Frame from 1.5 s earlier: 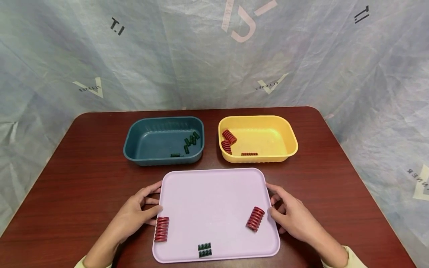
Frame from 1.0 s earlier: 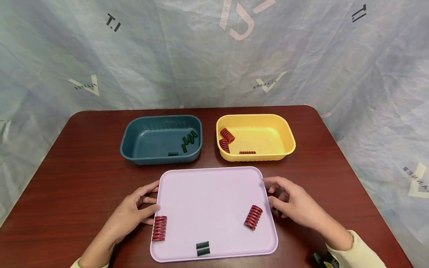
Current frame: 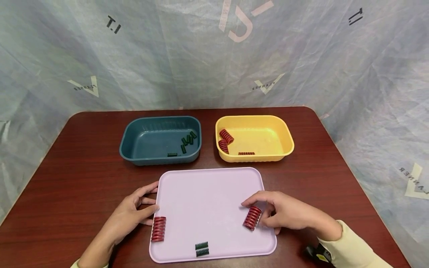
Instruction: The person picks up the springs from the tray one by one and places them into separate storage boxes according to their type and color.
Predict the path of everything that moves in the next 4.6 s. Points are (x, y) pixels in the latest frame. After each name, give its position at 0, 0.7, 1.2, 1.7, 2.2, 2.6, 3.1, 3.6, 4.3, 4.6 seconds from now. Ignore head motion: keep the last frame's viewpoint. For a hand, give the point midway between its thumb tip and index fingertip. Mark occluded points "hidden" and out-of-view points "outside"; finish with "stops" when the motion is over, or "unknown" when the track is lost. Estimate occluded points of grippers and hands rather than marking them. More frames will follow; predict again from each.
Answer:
large red spring: (252, 218) (249, 217) (250, 199) (254, 180) (259, 150) (260, 130) (253, 122) (247, 129) (245, 136) (237, 137)
right hand: (253, 216) (246, 216) (251, 191) (256, 173) (260, 145) (260, 126) (251, 118) (246, 127) stops

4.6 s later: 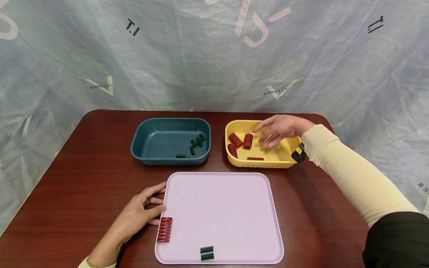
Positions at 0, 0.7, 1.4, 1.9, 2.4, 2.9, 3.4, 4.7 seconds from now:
large red spring: (165, 230) (165, 230) (165, 230) (165, 230) (165, 230) (165, 230) (165, 230) (173, 231)
right hand: (258, 134) (256, 138) (261, 165) (245, 181) (212, 198) (185, 210) (172, 216) (176, 225)

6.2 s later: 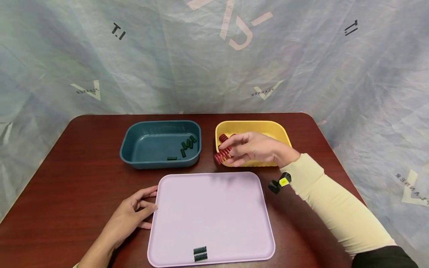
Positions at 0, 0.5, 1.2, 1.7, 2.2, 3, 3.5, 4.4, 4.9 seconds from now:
large red spring: (224, 155) (238, 135) (245, 135) (249, 139) (249, 139) (244, 136) stops
right hand: (226, 151) (242, 131) (247, 131) (250, 136) (252, 133) (257, 134) (265, 162) (260, 193) (263, 196)

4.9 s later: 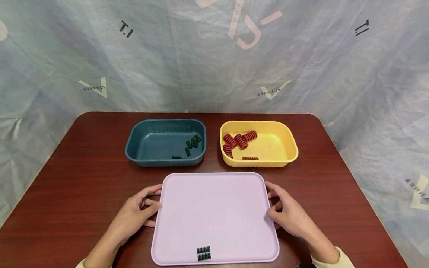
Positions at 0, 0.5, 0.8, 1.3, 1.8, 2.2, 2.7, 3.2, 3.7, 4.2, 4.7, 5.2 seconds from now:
small green spring: (203, 249) (203, 249) (203, 249) (203, 249) (203, 250) (201, 225) (191, 193) (178, 167) (172, 146) (173, 136) (178, 134) (179, 137)
left hand: (163, 196) (163, 192) (188, 219) (207, 233) (210, 238) (209, 226) (196, 188) (183, 158) (176, 143) (177, 131) (183, 128) (183, 131)

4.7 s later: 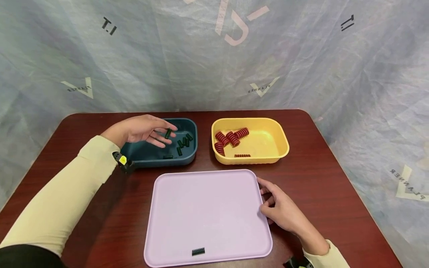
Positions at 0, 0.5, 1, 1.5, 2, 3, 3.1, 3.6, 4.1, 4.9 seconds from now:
small green spring: (168, 134) (168, 136) (169, 139) (174, 142) stops
small green spring: (198, 252) (198, 252) (198, 252) (198, 252) (198, 252) (198, 252) (198, 252) (198, 252) (198, 255) (198, 235)
left hand: (173, 127) (174, 131) (173, 133) (173, 133) (175, 131) (201, 209) (203, 218) (205, 240) (206, 247) (204, 233)

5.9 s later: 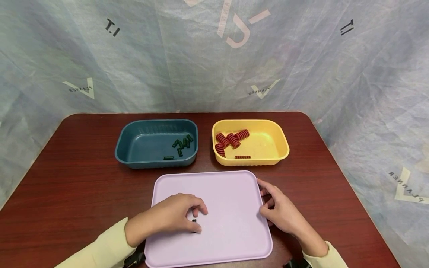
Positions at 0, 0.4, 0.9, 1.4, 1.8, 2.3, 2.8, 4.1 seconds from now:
small green spring: (194, 222) (193, 224) (193, 208) (182, 177) (168, 153) (160, 137) (160, 136) (166, 140)
left hand: (202, 224) (198, 222) (199, 204) (187, 172) (177, 147) (171, 131) (168, 132) (174, 137)

